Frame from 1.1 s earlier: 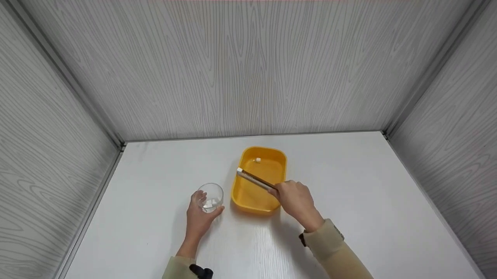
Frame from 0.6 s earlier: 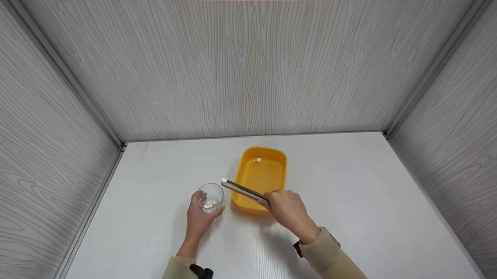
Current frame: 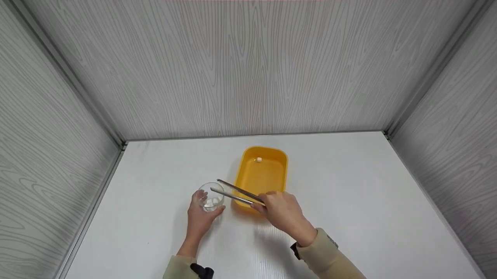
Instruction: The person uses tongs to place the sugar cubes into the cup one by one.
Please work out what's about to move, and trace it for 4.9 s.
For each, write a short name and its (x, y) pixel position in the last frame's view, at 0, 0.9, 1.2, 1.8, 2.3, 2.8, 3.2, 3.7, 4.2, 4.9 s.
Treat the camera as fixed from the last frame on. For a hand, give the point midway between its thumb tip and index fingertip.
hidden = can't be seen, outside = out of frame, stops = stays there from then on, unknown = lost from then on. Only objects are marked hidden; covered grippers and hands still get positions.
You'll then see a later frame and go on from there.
metal tongs: (237, 193) (257, 180) (266, 176) (274, 169) stops
right hand: (254, 204) (270, 191) (277, 186) (283, 178) (282, 174) stops

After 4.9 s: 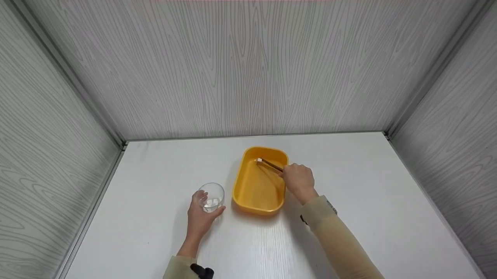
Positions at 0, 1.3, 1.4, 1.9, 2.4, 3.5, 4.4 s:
metal tongs: (273, 167) (248, 176) (245, 178) (238, 190) (236, 192) (287, 180) (320, 189)
white sugar cube: (259, 160) (227, 166) (224, 169) (216, 182) hidden hidden hidden
right hand: (280, 172) (264, 186) (262, 188) (255, 199) (255, 200) (300, 191) (327, 199)

